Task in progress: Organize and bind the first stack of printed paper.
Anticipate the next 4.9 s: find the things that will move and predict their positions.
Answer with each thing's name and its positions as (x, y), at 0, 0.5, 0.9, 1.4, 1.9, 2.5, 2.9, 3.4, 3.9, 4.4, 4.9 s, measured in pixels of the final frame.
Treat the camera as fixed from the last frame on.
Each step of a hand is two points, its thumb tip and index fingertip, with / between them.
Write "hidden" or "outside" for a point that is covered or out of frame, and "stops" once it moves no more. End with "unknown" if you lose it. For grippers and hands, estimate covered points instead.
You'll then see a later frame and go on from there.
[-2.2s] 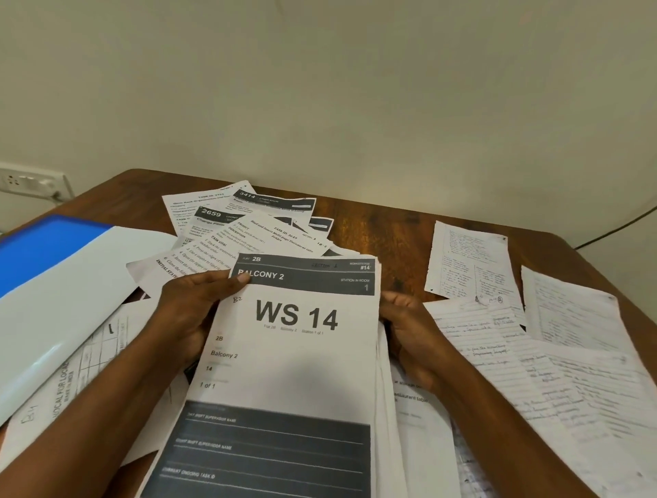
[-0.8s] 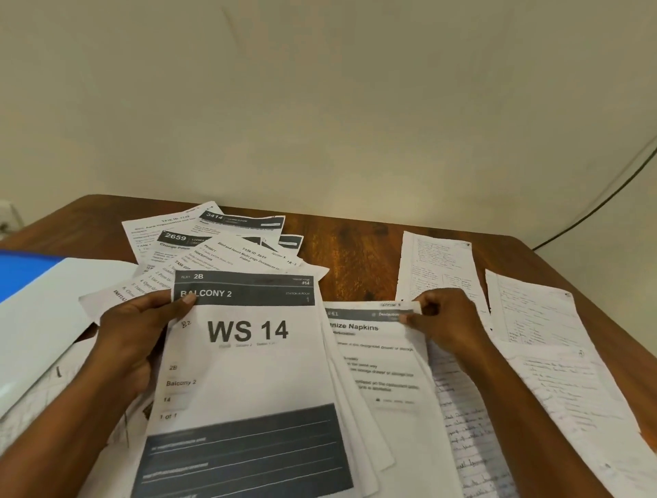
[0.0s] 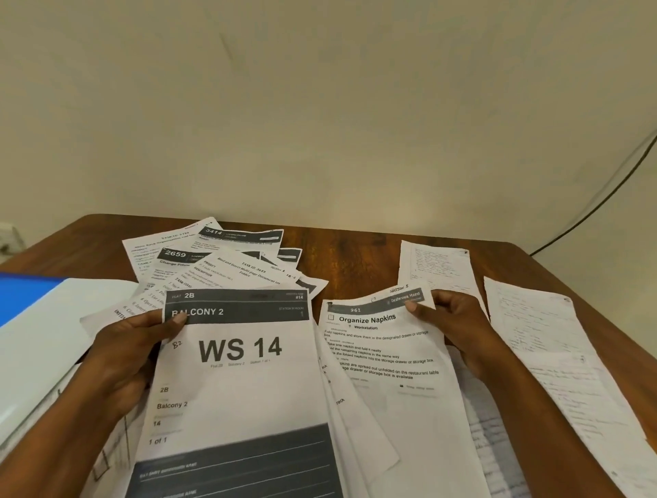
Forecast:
WS 14 printed paper stack: (238, 398) (249, 396) (269, 404) (276, 408) (285, 411) (293, 403) (284, 379) (278, 378) (297, 306) (266, 315) (276, 312)
Organize Napkins printed sheet: (400, 390) (414, 352) (410, 330) (318, 295) hidden hidden hidden hidden hidden hidden hidden
left hand: (189, 318)/(193, 308) (200, 311)/(207, 300) (206, 316)/(225, 294) (217, 313)/(224, 301) (226, 313)/(212, 302) (239, 319)/(243, 312) (213, 310)/(219, 300) (198, 296)/(209, 293) (247, 302)/(248, 284) (215, 321)/(211, 297) (229, 346)/(219, 330)
right hand: (408, 305)/(410, 296) (435, 290)/(444, 283) (429, 281)/(430, 272) (354, 304)/(340, 308) (327, 331)/(335, 311) (328, 328)/(327, 320) (319, 341)/(319, 326) (311, 343)/(320, 327) (343, 291)/(364, 266) (310, 311)/(345, 274) (322, 320)/(354, 300)

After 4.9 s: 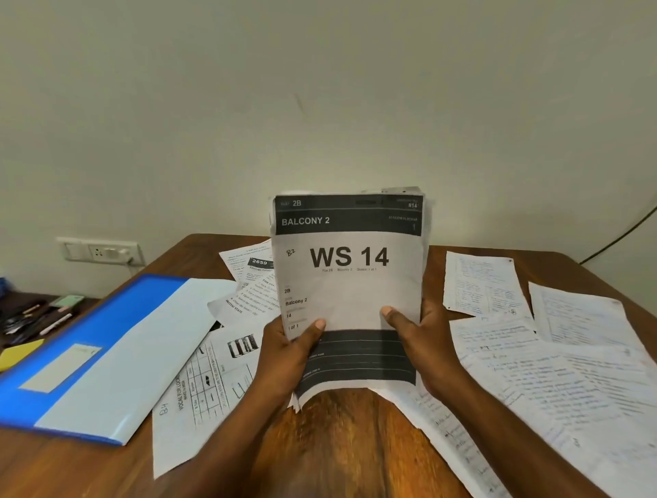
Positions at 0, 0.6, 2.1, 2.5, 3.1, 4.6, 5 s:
WS 14 printed paper stack: (351, 293) (357, 310) (333, 296) (342, 303) (404, 348) (405, 368) (403, 369)
left hand: (319, 316)/(310, 306) (301, 308)/(302, 288) (304, 348)/(289, 327) (369, 361)/(336, 349) (320, 279)/(330, 284) (352, 323)/(335, 294) (342, 324)/(333, 296)
right hand: (385, 298)/(407, 284) (453, 238)/(489, 208) (394, 301)/(405, 290) (377, 297)/(381, 288) (402, 318)/(402, 310) (347, 313)/(349, 307) (342, 310)/(342, 321)

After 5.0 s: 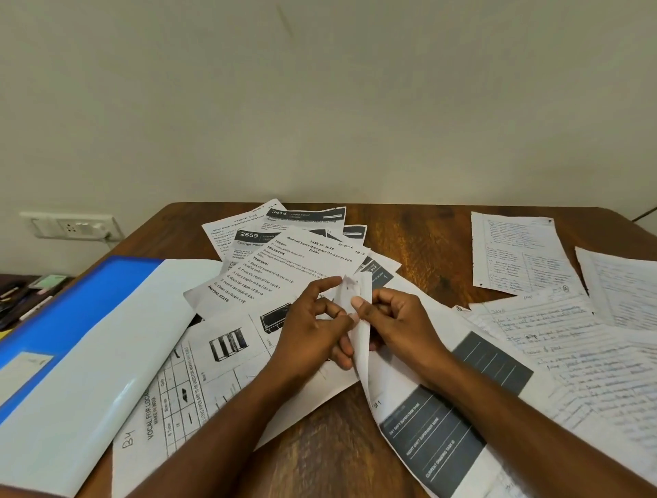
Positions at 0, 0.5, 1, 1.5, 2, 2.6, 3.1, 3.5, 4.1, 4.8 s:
WS 14 printed paper stack: (436, 375) (432, 374) (434, 371) (433, 369) (431, 370) (426, 375) stops
left hand: (354, 314)/(341, 278) (356, 302)/(341, 278) (342, 301)/(339, 280) (324, 305)/(332, 276) (338, 292)/(329, 306) (332, 292)/(326, 308) (310, 305)/(302, 306) (311, 309)/(291, 286) (311, 309)/(297, 297) (304, 307)/(298, 303)
right hand: (354, 299)/(354, 312) (347, 321)/(349, 311) (347, 320)/(347, 309) (350, 314)/(350, 310) (347, 321)/(349, 312) (337, 326)/(345, 325) (336, 330)/(342, 326) (336, 329)/(340, 323) (333, 334)/(341, 330) (334, 332)/(337, 323)

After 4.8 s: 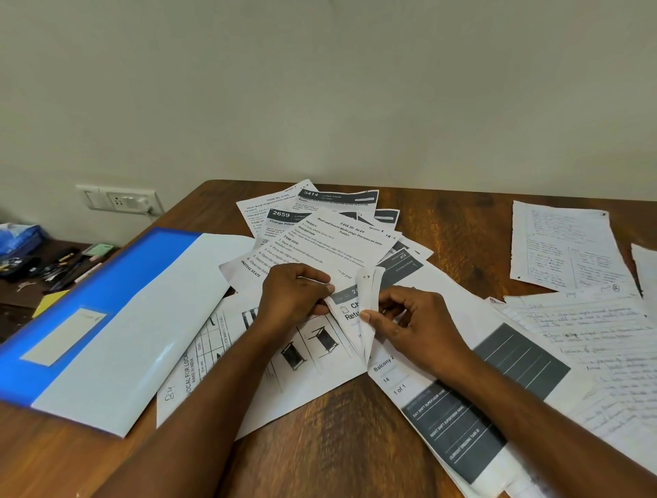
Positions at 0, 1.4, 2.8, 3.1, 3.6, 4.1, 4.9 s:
WS 14 printed paper stack: (450, 363) (445, 361) (414, 312) (408, 244) (417, 223) (401, 232) (412, 255)
left hand: (332, 289)/(326, 285) (323, 288)/(327, 279) (307, 230)/(303, 218) (363, 265)/(362, 251) (364, 251)/(348, 238) (361, 281)/(348, 263) (322, 219)/(340, 214)
right hand: (361, 314)/(365, 305) (350, 333)/(347, 301) (447, 259)/(446, 250) (462, 226)/(462, 220) (465, 215)/(493, 194) (437, 256)/(461, 255) (477, 224)/(482, 205)

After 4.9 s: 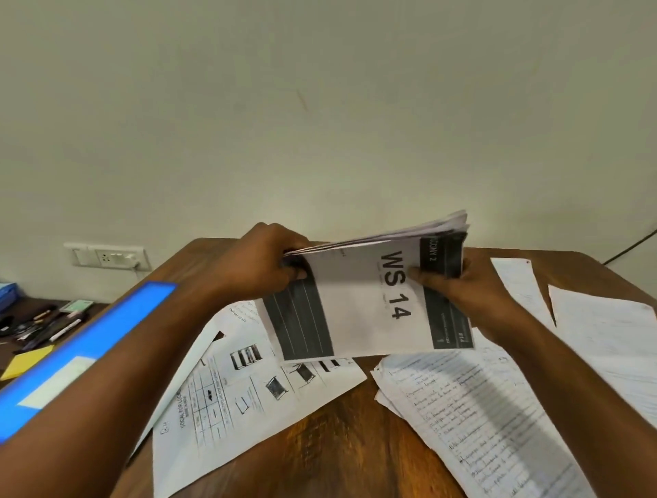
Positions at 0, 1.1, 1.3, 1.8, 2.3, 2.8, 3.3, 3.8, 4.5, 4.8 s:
WS 14 printed paper stack: (368, 296) (360, 303) (359, 300) (339, 292) (343, 319) (363, 329) (352, 343) (360, 346) (363, 340) (363, 339)
left hand: (300, 271)/(313, 267) (310, 340)/(292, 318) (311, 332)/(291, 315) (317, 350)/(304, 335) (337, 367)/(311, 364) (354, 367)/(291, 310) (443, 361)/(439, 352) (443, 368)/(438, 358) (440, 369)/(442, 359) (440, 363)/(440, 356)
right hand: (411, 271)/(415, 258) (401, 313)/(419, 295) (406, 315)/(420, 301) (442, 319)/(438, 316) (450, 323)/(447, 326) (456, 341)/(457, 338) (451, 346)/(450, 343) (527, 337)/(537, 330) outside outside

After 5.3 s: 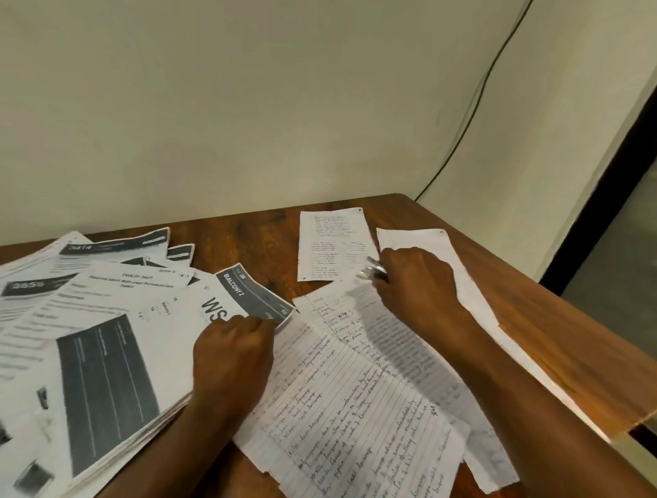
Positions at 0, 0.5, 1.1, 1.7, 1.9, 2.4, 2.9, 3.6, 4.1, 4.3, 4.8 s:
WS 14 printed paper stack: (169, 354) (140, 362) (155, 358) (158, 359) (160, 359) stops
small metal stapler: (378, 271) (210, 314) (189, 330) (197, 334) (202, 333) (191, 342) (198, 345) (207, 345) (219, 345) (212, 345) (332, 334)
left hand: (273, 347)/(267, 339) (240, 326)/(239, 329) (254, 334)/(251, 332) (256, 341)/(251, 331) (257, 345)/(250, 331) (262, 346)/(255, 337) (261, 345)/(255, 339) (264, 349)/(256, 338) (266, 337)/(258, 336) (260, 339)/(253, 338) (262, 348)/(252, 336)
right hand: (373, 273)/(380, 263) (267, 309)/(268, 318) (270, 307)/(265, 322) (278, 278)/(261, 317) (281, 286)/(269, 313) (269, 294)/(270, 320) (266, 301)/(270, 323) (268, 302)/(267, 323) (272, 305)/(271, 323) (267, 302)/(269, 322) (331, 297)/(353, 292)

